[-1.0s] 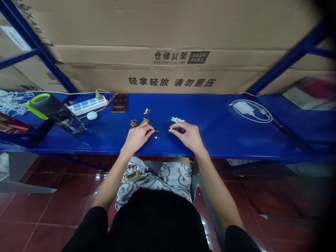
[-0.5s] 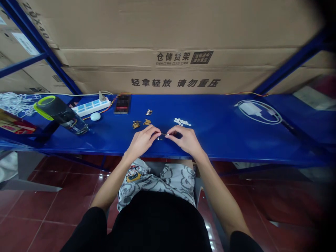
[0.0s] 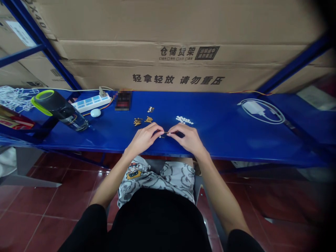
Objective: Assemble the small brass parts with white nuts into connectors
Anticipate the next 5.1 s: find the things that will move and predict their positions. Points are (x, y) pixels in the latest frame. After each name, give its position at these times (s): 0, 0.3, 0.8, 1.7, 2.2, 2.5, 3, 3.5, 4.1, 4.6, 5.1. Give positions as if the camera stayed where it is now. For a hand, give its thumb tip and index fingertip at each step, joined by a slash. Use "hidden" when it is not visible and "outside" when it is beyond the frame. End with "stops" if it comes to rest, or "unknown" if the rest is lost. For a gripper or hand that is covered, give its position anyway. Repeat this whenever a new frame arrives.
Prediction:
small white nut: (168, 134) (166, 135) (165, 131) (160, 133) stops
left hand: (163, 132)/(163, 133) (164, 134)/(164, 134) (163, 132)/(164, 132) (152, 131)/(162, 128) stops
right hand: (169, 134)/(169, 135) (168, 135)/(166, 136) (168, 132)/(164, 132) (164, 132)/(162, 134) (166, 133)/(162, 135) (164, 134)/(162, 135) (172, 131)/(167, 129) (173, 130)/(167, 125) stops

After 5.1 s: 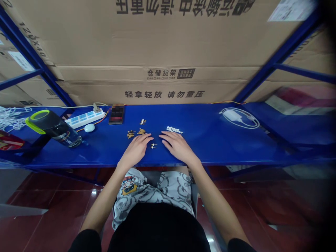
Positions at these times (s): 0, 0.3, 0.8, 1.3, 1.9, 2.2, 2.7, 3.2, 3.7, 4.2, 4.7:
small brass pin: hidden hidden hidden hidden hidden hidden hidden hidden (146, 138) (154, 141) (155, 143)
small white nut: hidden hidden hidden hidden hidden hidden hidden hidden (171, 133) (157, 141) (156, 144)
left hand: (145, 143)/(155, 138) (146, 143)/(154, 138) (145, 143)/(155, 138) (146, 142)/(155, 138) (149, 142)/(155, 139) (145, 139)/(146, 137) (144, 139)/(147, 139) (144, 138)/(145, 137) (144, 138)/(144, 139) (152, 142)/(154, 139) (153, 143)/(154, 142)
right hand: (164, 141)/(158, 136) (164, 141)/(158, 136) (164, 141)/(158, 136) (162, 143)/(158, 137) (169, 137)/(167, 131) (172, 135)/(173, 128) (176, 135)/(177, 130) (175, 135)/(173, 136) (172, 135)/(170, 136) (158, 141)/(157, 140) (156, 143)/(156, 143)

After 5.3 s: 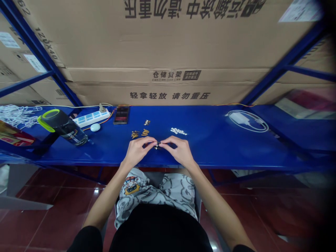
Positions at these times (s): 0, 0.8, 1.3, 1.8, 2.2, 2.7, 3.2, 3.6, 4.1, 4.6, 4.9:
left hand: (156, 143)/(157, 144) (159, 145)/(160, 144) (158, 143)/(159, 141) (157, 142)/(158, 141) (150, 142)/(157, 139) stops
right hand: (160, 145)/(161, 145) (161, 146)/(160, 145) (164, 142)/(160, 140) (163, 140)/(161, 141) (163, 141)/(160, 142) (164, 141)/(158, 140) (166, 142)/(160, 136) stops

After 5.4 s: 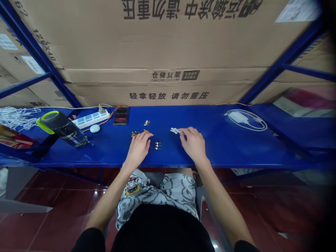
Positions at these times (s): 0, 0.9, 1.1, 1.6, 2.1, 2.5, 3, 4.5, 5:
small brass pin: hidden hidden hidden (150, 139) (151, 138) (157, 140) (159, 143) stops
small white nut: hidden hidden hidden hidden (172, 135) (165, 141) (161, 144) (162, 142) (163, 141)
left hand: (148, 140)/(152, 136) (143, 138)/(145, 134) (144, 138)/(144, 135) (146, 138)/(146, 139) (148, 138)/(148, 138) (154, 140)/(154, 140) (156, 142)/(157, 142) (158, 142)/(158, 142) (158, 143)/(159, 142)
right hand: (181, 133)/(177, 131) (177, 135)/(175, 136) (177, 135)/(175, 136) (175, 136)/(173, 137) (173, 136)/(171, 138) (167, 140)/(164, 139) (163, 145)/(163, 142) (162, 143)/(161, 142) (165, 141)/(164, 141)

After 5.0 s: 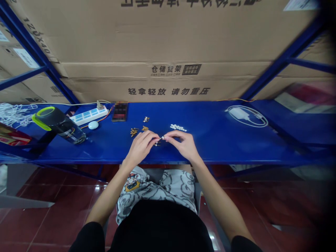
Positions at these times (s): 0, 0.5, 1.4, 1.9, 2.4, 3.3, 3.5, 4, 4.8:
small white nut: (163, 138) (160, 138) (156, 137) stops
left hand: (158, 139)/(159, 139) (158, 139)/(159, 138) (148, 139)/(155, 136) (148, 140)/(155, 134) stops
right hand: (165, 138)/(165, 138) (163, 138)/(161, 140) (162, 136)/(158, 136) (170, 138)/(164, 133) (169, 137)/(163, 132) (169, 137)/(162, 132) (169, 137)/(162, 132) (165, 138)/(161, 132) (163, 141)/(159, 131)

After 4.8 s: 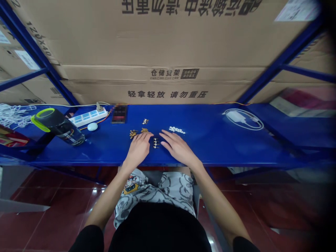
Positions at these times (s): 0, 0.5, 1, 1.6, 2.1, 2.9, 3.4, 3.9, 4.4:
small brass pin: hidden hidden hidden hidden hidden hidden hidden (149, 135) (158, 146)
left hand: (146, 141)/(154, 135) (141, 138)/(148, 132) (140, 137)/(147, 130) (141, 138)/(147, 130) (144, 139)/(149, 135) (142, 137)/(145, 133) (141, 135)/(143, 132) (146, 138)/(149, 136) (155, 147)/(158, 143)
right hand: (162, 143)/(158, 133) (148, 147)/(152, 133) (145, 127)/(151, 117) (160, 115)/(159, 109) (150, 127)/(149, 115) (160, 120)/(157, 117) (175, 131)/(172, 129) (166, 141)/(163, 140) (162, 142)/(159, 143)

